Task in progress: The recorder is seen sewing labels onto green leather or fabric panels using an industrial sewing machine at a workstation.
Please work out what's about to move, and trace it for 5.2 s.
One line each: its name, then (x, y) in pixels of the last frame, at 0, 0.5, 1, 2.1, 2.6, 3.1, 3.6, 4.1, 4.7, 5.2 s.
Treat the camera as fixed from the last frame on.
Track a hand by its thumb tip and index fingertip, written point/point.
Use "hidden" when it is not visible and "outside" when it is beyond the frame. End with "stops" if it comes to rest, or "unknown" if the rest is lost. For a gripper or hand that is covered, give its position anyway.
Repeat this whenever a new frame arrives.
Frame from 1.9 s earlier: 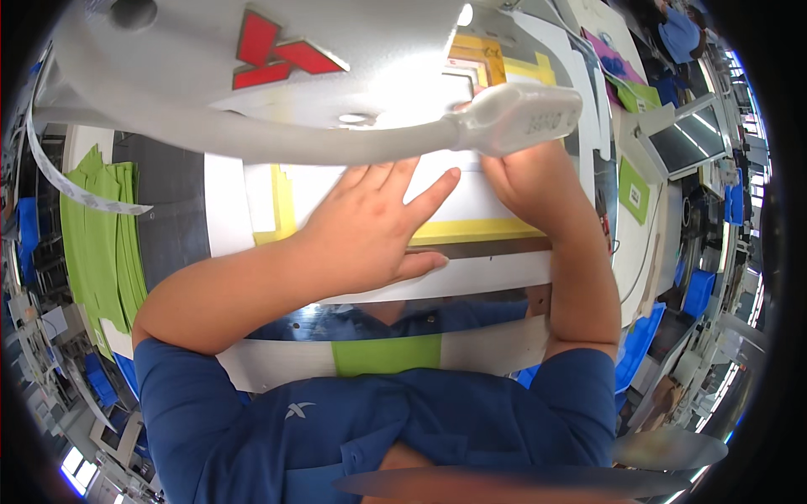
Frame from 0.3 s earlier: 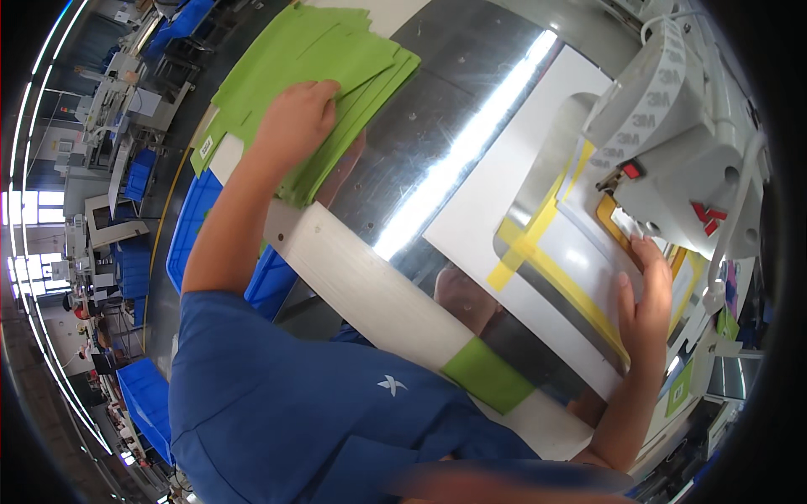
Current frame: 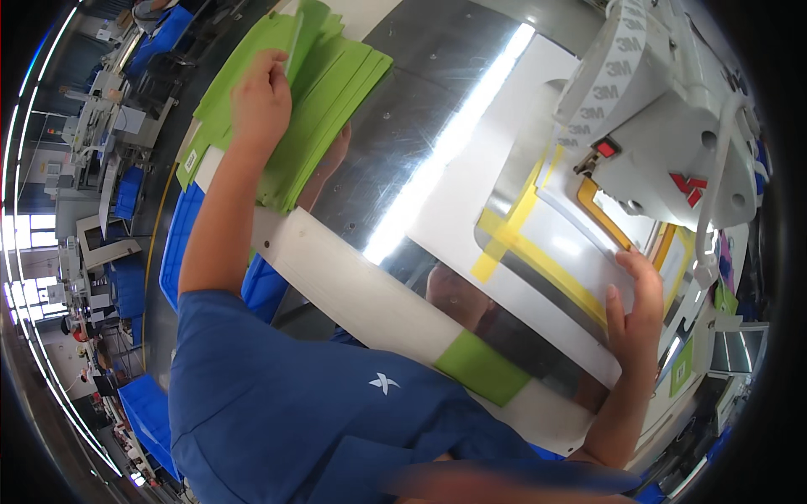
green fabric panel: (303, 44) (457, 132) (474, 134) (621, 217) (620, 194) (619, 209) (623, 208) (629, 203) (620, 191) (617, 180)
left hand: (281, 72)/(288, 59) (434, 252)/(452, 187) (439, 262)/(449, 184) (502, 265)/(546, 205) (499, 289)/(547, 224) (519, 279)/(555, 211) (534, 277)/(566, 217) (527, 276)/(571, 220) (507, 280)/(547, 210) (507, 277)/(548, 213)
right hand: (614, 290)/(626, 257) (558, 294)/(567, 265) (544, 262)/(547, 239) (626, 313)/(639, 298) (623, 317)/(630, 319) (613, 322)/(623, 323) (613, 317)/(623, 317) (578, 281)/(588, 274) (607, 317)/(626, 314) (601, 316)/(622, 311)

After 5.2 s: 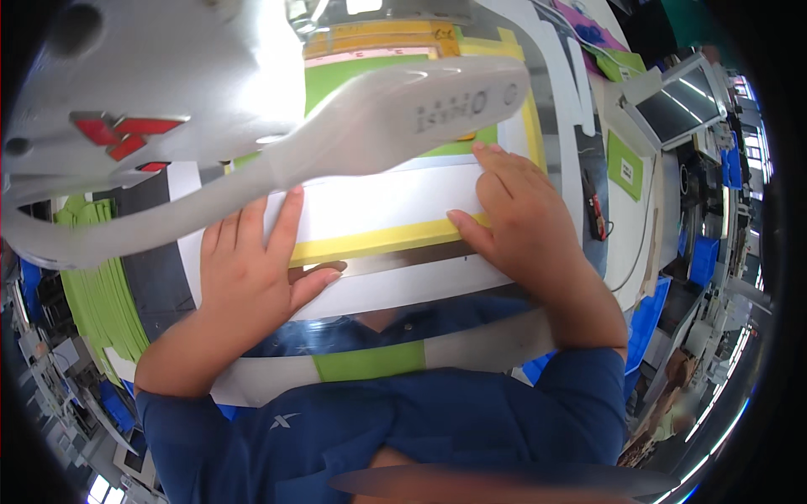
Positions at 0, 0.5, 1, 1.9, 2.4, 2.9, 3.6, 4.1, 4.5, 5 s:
green fabric panel: (343, 78) (368, 108) (367, 102) (393, 124) (364, 137) (342, 139) (346, 144) (367, 142) (374, 136) (378, 137)
white brand label: hidden hidden hidden (622, 170) (623, 154) (387, 109) hidden hidden hidden hidden
left hand: (322, 271)/(293, 189) (338, 257)/(295, 174) (335, 259)/(290, 175) (279, 198)/(252, 150) (347, 216)/(315, 151) (336, 217)/(315, 157) (326, 214)/(306, 145) (318, 212)/(310, 140) stops
right hand: (462, 217)/(484, 190) (474, 214)/(496, 193) (475, 214)/(496, 188) (621, 164)/(626, 164) (623, 156)/(630, 156) (391, 87)/(385, 67) (379, 123)/(349, 72) (331, 107)/(319, 60) (335, 109)/(316, 60) (335, 111)/(313, 50)

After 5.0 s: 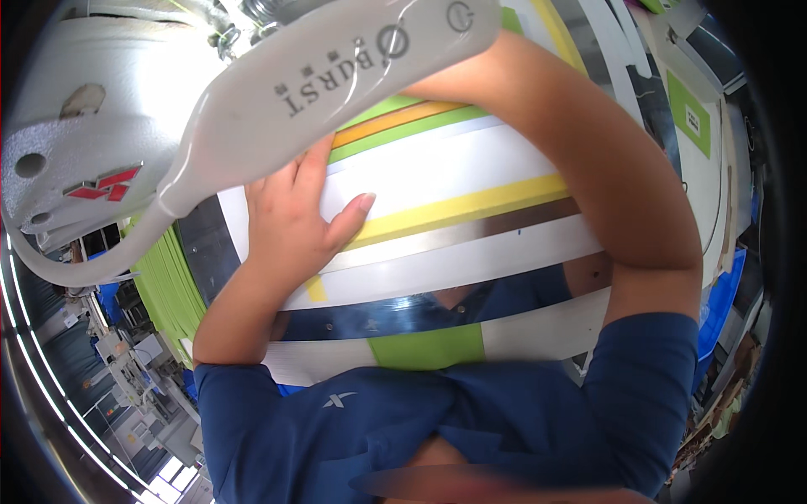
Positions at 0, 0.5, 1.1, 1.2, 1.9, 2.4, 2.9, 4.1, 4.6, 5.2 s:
green fabric panel: (385, 111) (381, 105) (439, 140) stops
left hand: (356, 198)/(331, 128) (358, 197)/(327, 129) (405, 237)/(390, 157) (440, 239)/(427, 150) (457, 222)/(427, 129) (462, 226)/(428, 130) (461, 219)/(418, 116) (454, 319)/(446, 207) (449, 300)/(434, 196) (447, 170)/(433, 123)
right hand: (356, 91)/(316, 38) (370, 74)/(327, 36) (368, 86)/(342, 55) (376, 86)/(355, 59) (391, 68)/(384, 48) (397, 50)/(385, 38) (397, 53)/(378, 43) (413, 104)/(356, 96) (512, 104)/(479, 57) (464, 76)/(461, 56)

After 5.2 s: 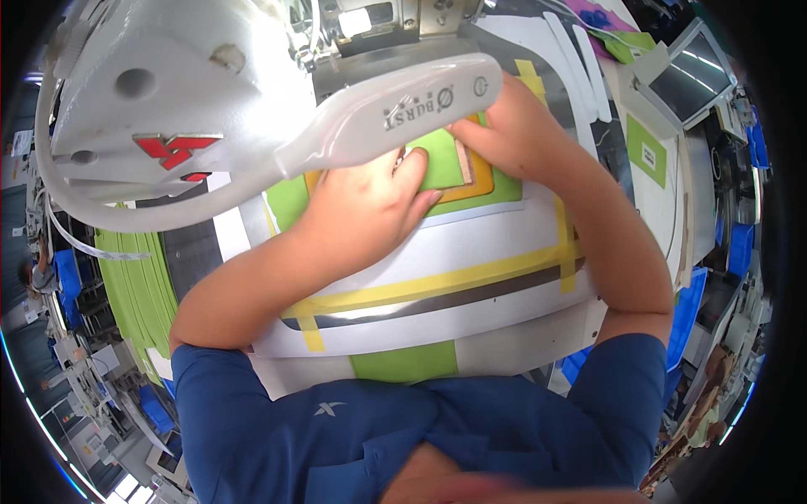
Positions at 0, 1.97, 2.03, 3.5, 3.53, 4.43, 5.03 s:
white brand label: (401, 156) hidden hidden (280, 194) stops
left hand: (429, 198)/(422, 157) (441, 196)/(440, 123) (441, 191)/(439, 121) (409, 237)/(379, 173) (408, 239)/(376, 173) (388, 234)/(364, 163) (343, 245)/(316, 173)
right hand: (452, 119)/(450, 101) (452, 75)/(472, 103) (451, 78)/(470, 104) (468, 171)/(473, 155) (469, 170)/(474, 154) (458, 171)/(462, 154) (411, 178)/(419, 162)

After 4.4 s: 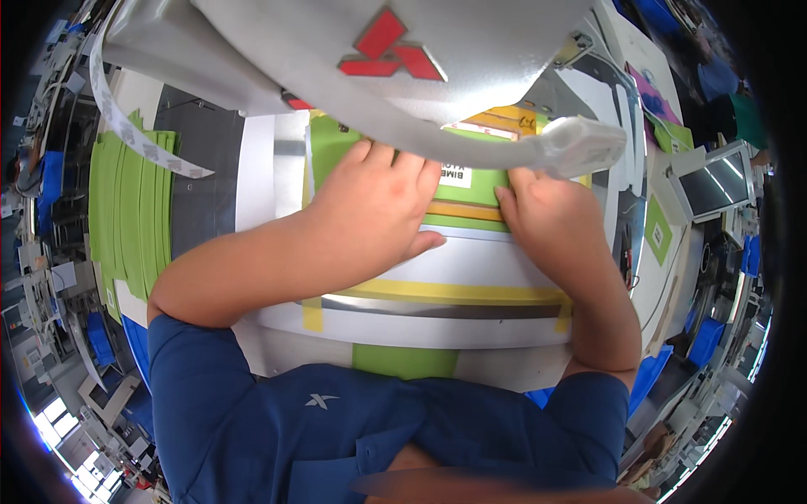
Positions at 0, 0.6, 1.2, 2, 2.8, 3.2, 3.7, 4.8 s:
green fabric panel: (448, 189) (448, 189) (448, 189) (448, 189) (448, 189) (448, 189) (448, 189) (330, 124)
left hand: (429, 234)/(434, 158) (380, 231)/(380, 151) (353, 197)/(348, 138) (375, 181)/(394, 134) (363, 174)/(383, 128) (371, 156)/(371, 115) (339, 115)/(342, 89) (245, 96)/(241, 84)
right hand: (509, 196)/(518, 182) (464, 188)/(476, 175) (415, 186)/(420, 136) (408, 270)/(425, 243) (420, 257)/(414, 238) (416, 239)/(405, 211) (421, 224)/(414, 189) (424, 268)/(408, 236)

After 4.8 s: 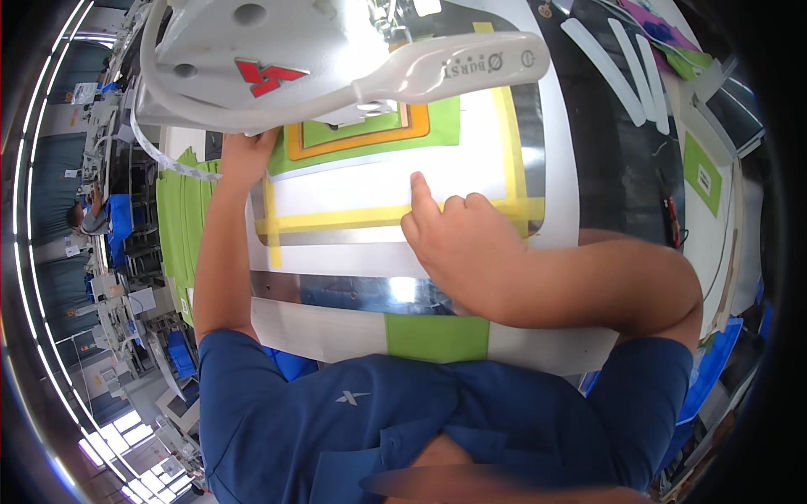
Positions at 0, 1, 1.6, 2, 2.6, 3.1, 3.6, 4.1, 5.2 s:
green fabric panel: (353, 129) (345, 144) (290, 181) (164, 244) hidden hidden hidden hidden hidden
white brand label: (347, 121) (353, 131) (267, 195) hidden hidden hidden hidden hidden hidden
white backing strip: (605, 69) (605, 69) (605, 69) (605, 69) (605, 69) (605, 69) (646, 75) (621, 88) (465, 151)
left hand: (274, 120)/(269, 111) (271, 154)/(273, 145) (289, 164)/(278, 164) (157, 253)/(164, 256) (207, 346)/(210, 352) (373, 202)/(370, 176) (453, 224)/(462, 193) (455, 228)/(463, 202) (466, 292)/(481, 214)
right hand: (448, 244)/(429, 215) (486, 261)/(470, 226) (483, 242)/(484, 214) (504, 242)/(512, 218) (495, 219)/(508, 208) (567, 177)/(579, 174) (655, 121)/(662, 129) (649, 124)/(655, 129) (532, 159)/(541, 160)

